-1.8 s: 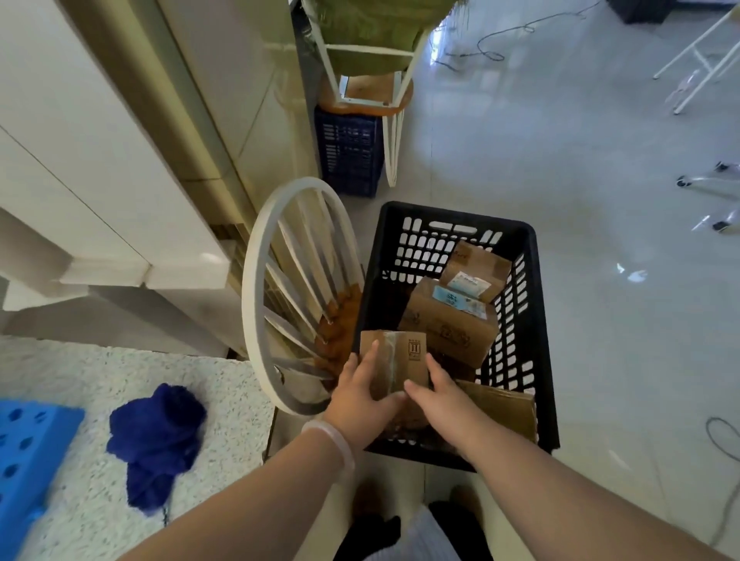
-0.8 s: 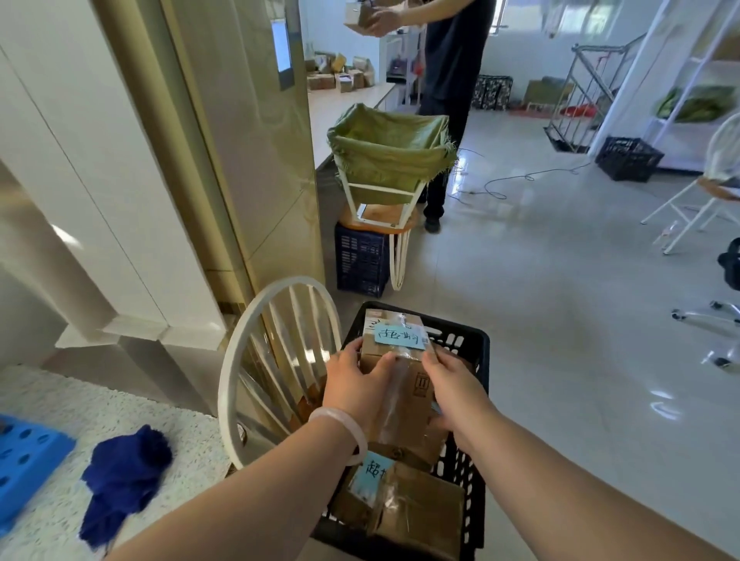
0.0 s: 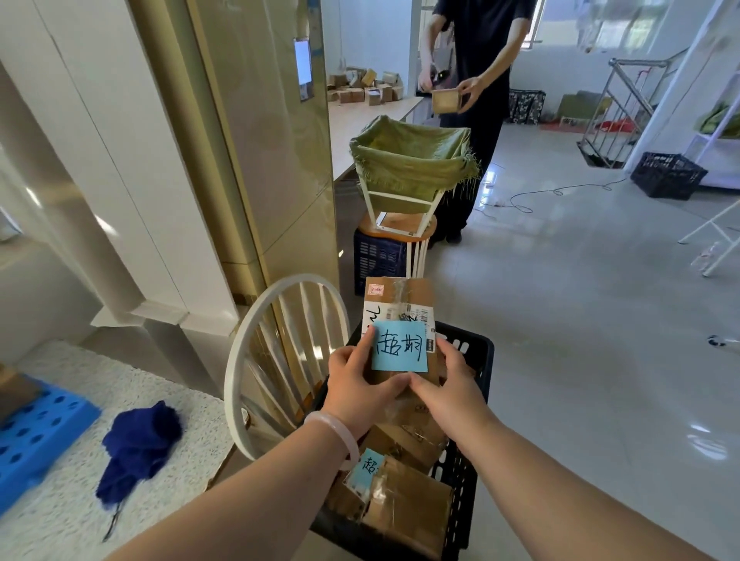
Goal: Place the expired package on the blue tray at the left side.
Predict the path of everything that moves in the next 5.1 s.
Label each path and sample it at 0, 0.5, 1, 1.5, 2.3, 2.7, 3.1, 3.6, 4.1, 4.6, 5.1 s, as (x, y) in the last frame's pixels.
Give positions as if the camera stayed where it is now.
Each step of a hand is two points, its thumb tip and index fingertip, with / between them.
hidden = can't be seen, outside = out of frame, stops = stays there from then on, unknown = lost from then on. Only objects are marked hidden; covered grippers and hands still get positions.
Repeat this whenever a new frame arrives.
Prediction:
tall taped cardboard box with blue 超期 note: (399, 333) (330, 357) (110, 468) outside hidden hidden hidden hidden hidden hidden hidden
left hand: (405, 372)/(372, 323) (356, 422)/(302, 343) (180, 543)/(62, 446) outside unknown
right hand: (407, 371)/(437, 332) (350, 410)/(356, 327) (150, 538)/(125, 416) outside unknown

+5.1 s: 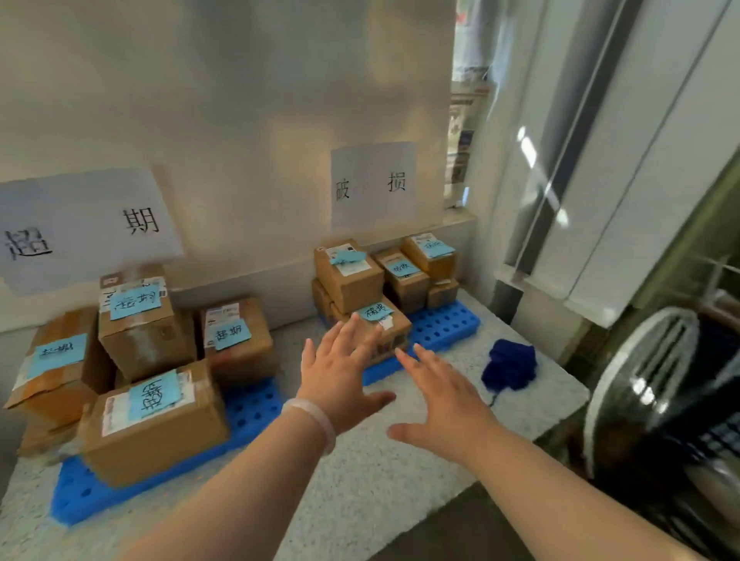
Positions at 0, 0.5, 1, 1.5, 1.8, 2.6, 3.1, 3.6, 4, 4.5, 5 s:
left hand: (396, 387)/(380, 315) outside outside outside outside outside outside outside outside outside outside/(732, 355)
right hand: (382, 422)/(396, 341) outside outside outside outside outside outside outside outside outside outside

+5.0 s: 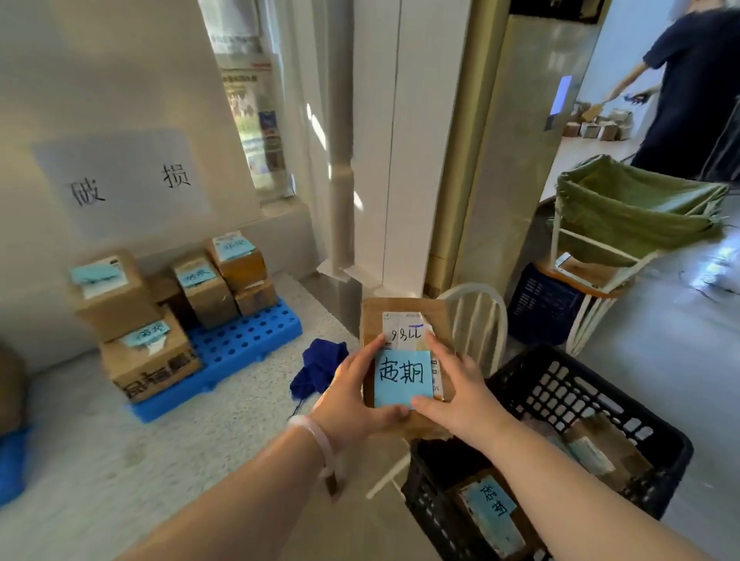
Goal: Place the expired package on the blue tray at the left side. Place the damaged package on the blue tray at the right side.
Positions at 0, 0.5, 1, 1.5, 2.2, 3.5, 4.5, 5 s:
worn cardboard box with blue 超期 note and handwritten label: (405, 364) (89, 373) outside outside outside outside hidden hidden
left hand: (411, 409)/(386, 333) (117, 417)/(93, 344) outside outside outside outside (396, 437)/(399, 368) (542, 478)/(535, 409)
right hand: (411, 395)/(428, 327) (122, 409)/(145, 335) outside outside outside outside (393, 448)/(421, 378) (556, 488)/(600, 432)

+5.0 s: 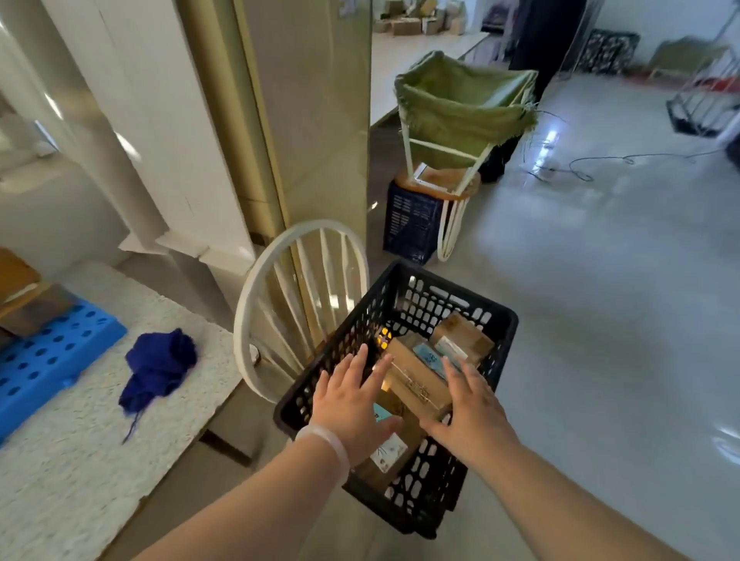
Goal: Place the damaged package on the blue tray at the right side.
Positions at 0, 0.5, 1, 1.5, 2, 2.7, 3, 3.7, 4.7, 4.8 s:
squarish cardboard box with blue 破损 note: (460, 340) (460, 340) (460, 340) (460, 343) (455, 326) (449, 319) (429, 307) (408, 317) (255, 371) (222, 373)
left hand: (402, 411)/(389, 346) (422, 370)/(416, 321) (442, 345)/(441, 316) (446, 343)/(438, 316) (442, 318)/(427, 302) (433, 330)/(410, 301) (463, 336)/(395, 300) (448, 359)/(367, 291) (195, 416)/(185, 327) (146, 410)/(136, 339)
right hand: (416, 414)/(449, 348) (428, 370)/(468, 336) (449, 343)/(478, 340) (460, 344)/(490, 348) (474, 324)/(488, 331) (466, 351)/(496, 327) (431, 375)/(463, 318) (391, 401)/(435, 310) (279, 344)/(293, 327) (242, 350)/(264, 332)

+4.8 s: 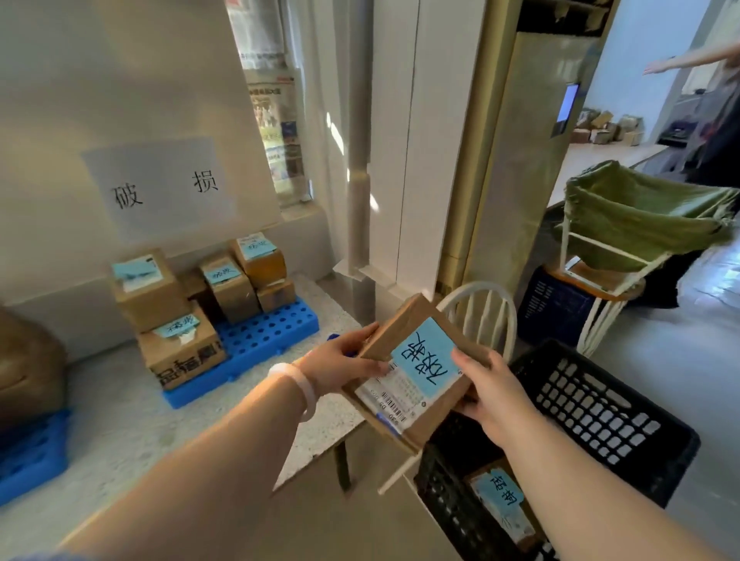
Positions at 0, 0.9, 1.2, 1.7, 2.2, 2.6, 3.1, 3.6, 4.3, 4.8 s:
squarish cardboard box with blue 破损 note: (416, 370) (257, 381) (206, 377) (182, 385) (225, 334) (249, 313) (241, 321) (243, 315) (232, 325) (225, 325)
left hand: (389, 370)/(378, 325) (212, 372)/(186, 329) (198, 410)/(151, 360) (177, 413)/(133, 364) (232, 367)/(190, 321) (265, 338)/(226, 306) (258, 353)/(220, 316) (256, 333)/(214, 304) (239, 340)/(207, 334) (237, 342)/(208, 336)
right hand: (449, 353)/(458, 348) (289, 365)/(311, 361) (236, 381)/(264, 380) (201, 390)/(236, 345) (241, 343)/(259, 308) (277, 326)/(277, 295) (265, 333)/(267, 300) (263, 330)/(271, 298) (240, 345)/(255, 310) (237, 354)/(244, 305)

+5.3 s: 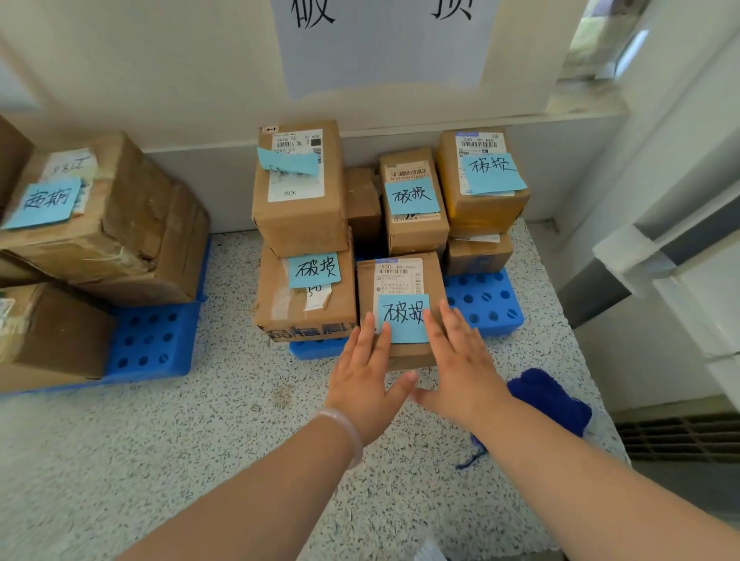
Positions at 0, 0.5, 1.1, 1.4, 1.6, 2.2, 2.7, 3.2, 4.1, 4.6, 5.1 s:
left hand: (413, 369)/(384, 319) (404, 481)/(390, 387) outside outside outside outside outside outside outside unknown
right hand: (402, 382)/(435, 302) (379, 511)/(431, 424) outside outside outside outside outside outside unknown

